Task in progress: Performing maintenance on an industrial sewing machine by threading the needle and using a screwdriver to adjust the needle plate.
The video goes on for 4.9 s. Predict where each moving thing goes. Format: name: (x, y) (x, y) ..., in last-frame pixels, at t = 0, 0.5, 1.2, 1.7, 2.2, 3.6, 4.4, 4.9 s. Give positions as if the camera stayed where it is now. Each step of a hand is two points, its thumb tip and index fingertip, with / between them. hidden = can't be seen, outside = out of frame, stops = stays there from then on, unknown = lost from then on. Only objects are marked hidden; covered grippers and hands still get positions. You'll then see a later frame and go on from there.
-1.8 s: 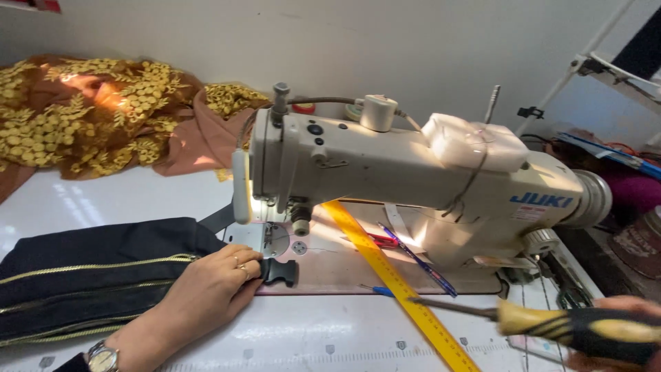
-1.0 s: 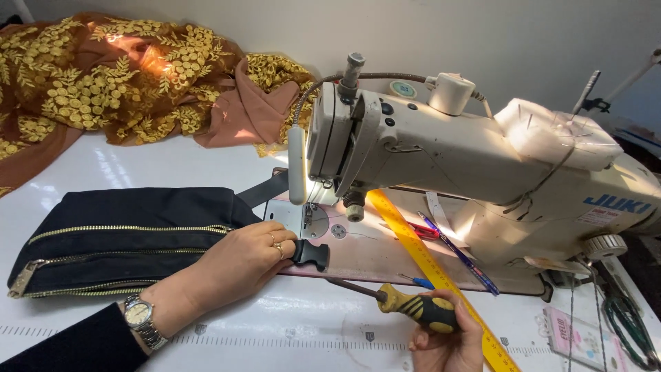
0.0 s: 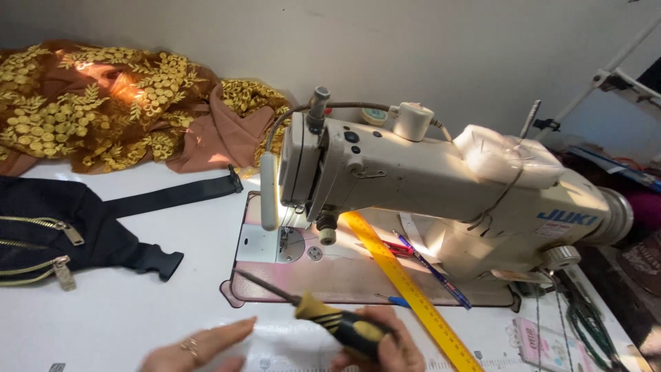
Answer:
yellow and black screwdriver: (325, 315) (246, 322) (356, 333) (361, 331) (363, 333) (365, 257) (337, 280) (375, 284)
right hand: (378, 327)/(361, 312) (287, 342)/(283, 325) (365, 363)/(357, 323) (363, 357)/(359, 326) (361, 358)/(363, 323) (373, 273)/(376, 272) (349, 294)/(340, 281) (301, 260)/(295, 260)

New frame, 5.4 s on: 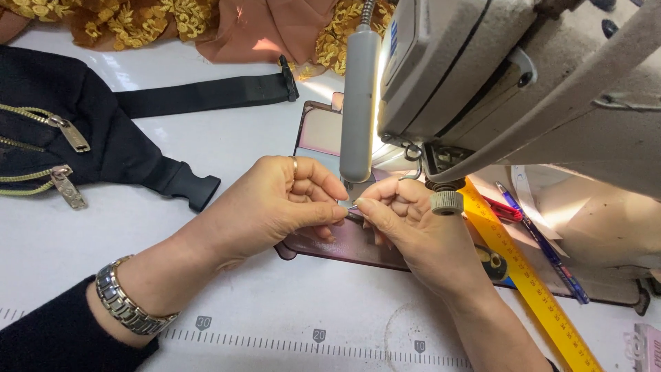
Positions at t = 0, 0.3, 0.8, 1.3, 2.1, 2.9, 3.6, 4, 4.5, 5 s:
yellow and black screwdriver: (485, 260) (485, 260) (485, 260) (485, 260) (485, 260) (485, 260) (485, 260) (485, 260) (485, 260) (422, 237)
sewing machine needle: (350, 207) (353, 201) (352, 197) (352, 196) (356, 193) (356, 194) (357, 194) (359, 194) (360, 198) (343, 179)
left hand: (347, 208)/(342, 202) (345, 202)/(343, 220) (344, 200)/(337, 220) (343, 199)/(340, 215) (346, 193)/(345, 209) (345, 196)/(346, 207) (344, 196)/(343, 210) (347, 196)/(343, 212) (354, 202)/(349, 211) (336, 184)/(335, 190)
right hand: (362, 203)/(360, 208) (366, 193)/(364, 207) (366, 191)/(363, 206) (363, 196)/(361, 198) (366, 196)/(359, 199) (367, 199)/(361, 199) (368, 197)/(362, 201) (368, 198)/(363, 202) (369, 199)/(363, 203) (428, 244)/(460, 230)

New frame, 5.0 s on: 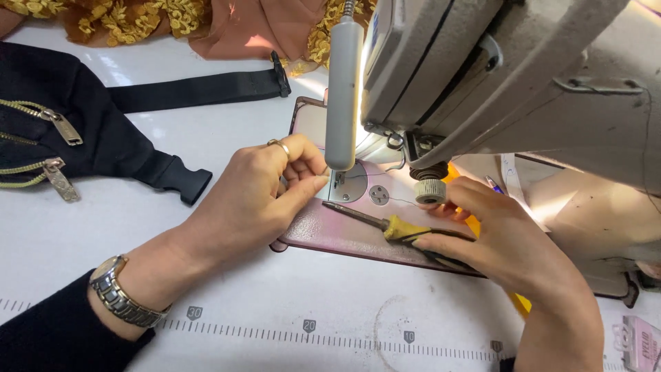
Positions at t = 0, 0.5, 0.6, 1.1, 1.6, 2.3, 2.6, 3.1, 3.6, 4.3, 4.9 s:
yellow and black screwdriver: (408, 232) (446, 221) (453, 221) (447, 222) (447, 222) (442, 222) (439, 219) (443, 215) stops
left hand: (322, 181)/(321, 186) (310, 166)/(310, 145) (310, 165)/(314, 149) (310, 168)/(318, 183) (312, 170)/(326, 181) (325, 162)/(301, 188) (325, 157)/(297, 176) (326, 161)/(295, 179) (327, 162)/(294, 179) (332, 166)/(300, 183) (334, 164)/(303, 182)
right hand: (416, 241)/(448, 227) (450, 241)/(436, 227) (463, 237)/(444, 229) (452, 250)/(445, 226) (453, 247)/(445, 227) (437, 233)/(445, 247) (434, 234)/(436, 233) (433, 235)/(443, 215) (444, 237)/(449, 220) (451, 232)/(459, 225) (446, 223)/(448, 228)

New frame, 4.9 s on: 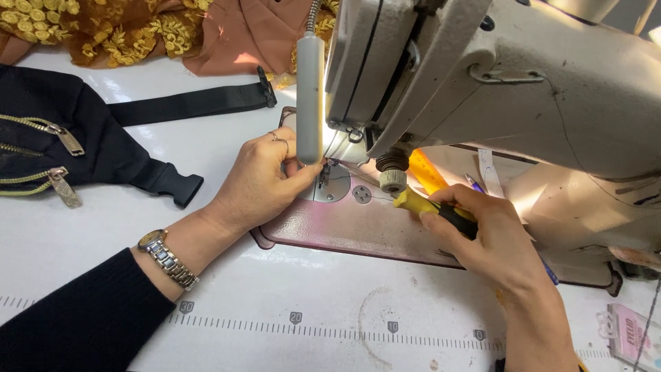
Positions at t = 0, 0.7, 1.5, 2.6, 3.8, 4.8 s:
yellow and black screwdriver: (417, 204) (420, 201) (420, 200) (422, 195) (433, 202) (371, 223)
right hand: (426, 215)/(430, 221) (430, 211)/(430, 210) (434, 212)/(425, 198) (419, 207)/(424, 186) (423, 217)/(428, 197) (446, 252)/(453, 243)

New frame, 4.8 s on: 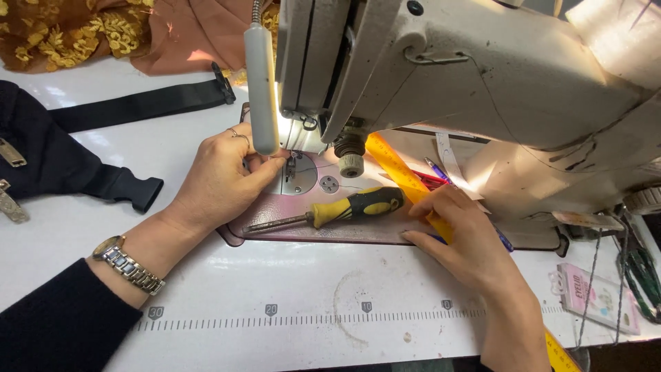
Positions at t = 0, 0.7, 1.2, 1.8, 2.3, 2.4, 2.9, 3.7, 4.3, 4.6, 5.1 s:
sewing machine needle: hidden hidden hidden hidden hidden hidden hidden hidden (300, 162) (301, 162) (324, 165)
left hand: (283, 155)/(255, 180) (279, 156)/(264, 171) (294, 163)/(271, 164) (295, 160)/(276, 169) (296, 162)/(277, 171) (298, 162)/(277, 171) (304, 163)/(277, 172) (298, 159)/(274, 170) (308, 166)/(284, 172) (304, 168)/(289, 172) (295, 164)/(291, 168)
right hand: (407, 232)/(413, 223) (332, 176)/(335, 167) (306, 160)/(320, 157) (308, 159)/(333, 142) (290, 155)/(305, 150) (290, 155)/(305, 154) (292, 157)/(306, 150) (302, 162)/(318, 147) (294, 160)/(311, 152) (304, 163)/(314, 164) (328, 160)/(343, 153)

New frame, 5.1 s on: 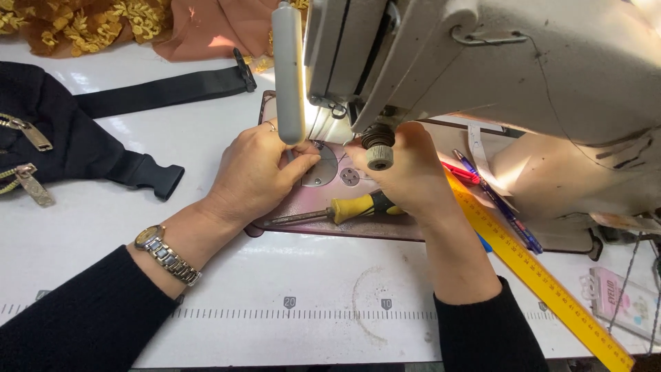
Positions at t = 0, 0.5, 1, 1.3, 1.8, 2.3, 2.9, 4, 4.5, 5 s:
sewing machine needle: (343, 157) (400, 156) (505, 194) outside outside outside hidden hidden hidden hidden
left hand: (313, 156)/(310, 160) (311, 161)/(312, 159) (304, 159)/(303, 156) (299, 161)/(299, 159) (296, 158)/(298, 158) (298, 156)/(302, 155) (288, 172)/(281, 163) (306, 181)/(313, 183) (309, 181)/(317, 187) (310, 182)/(315, 191)
right hand: (347, 153)/(363, 145) (413, 154)/(409, 149) (518, 194)/(511, 195) outside outside outside (354, 200)/(353, 209) (329, 165)/(327, 168) stops

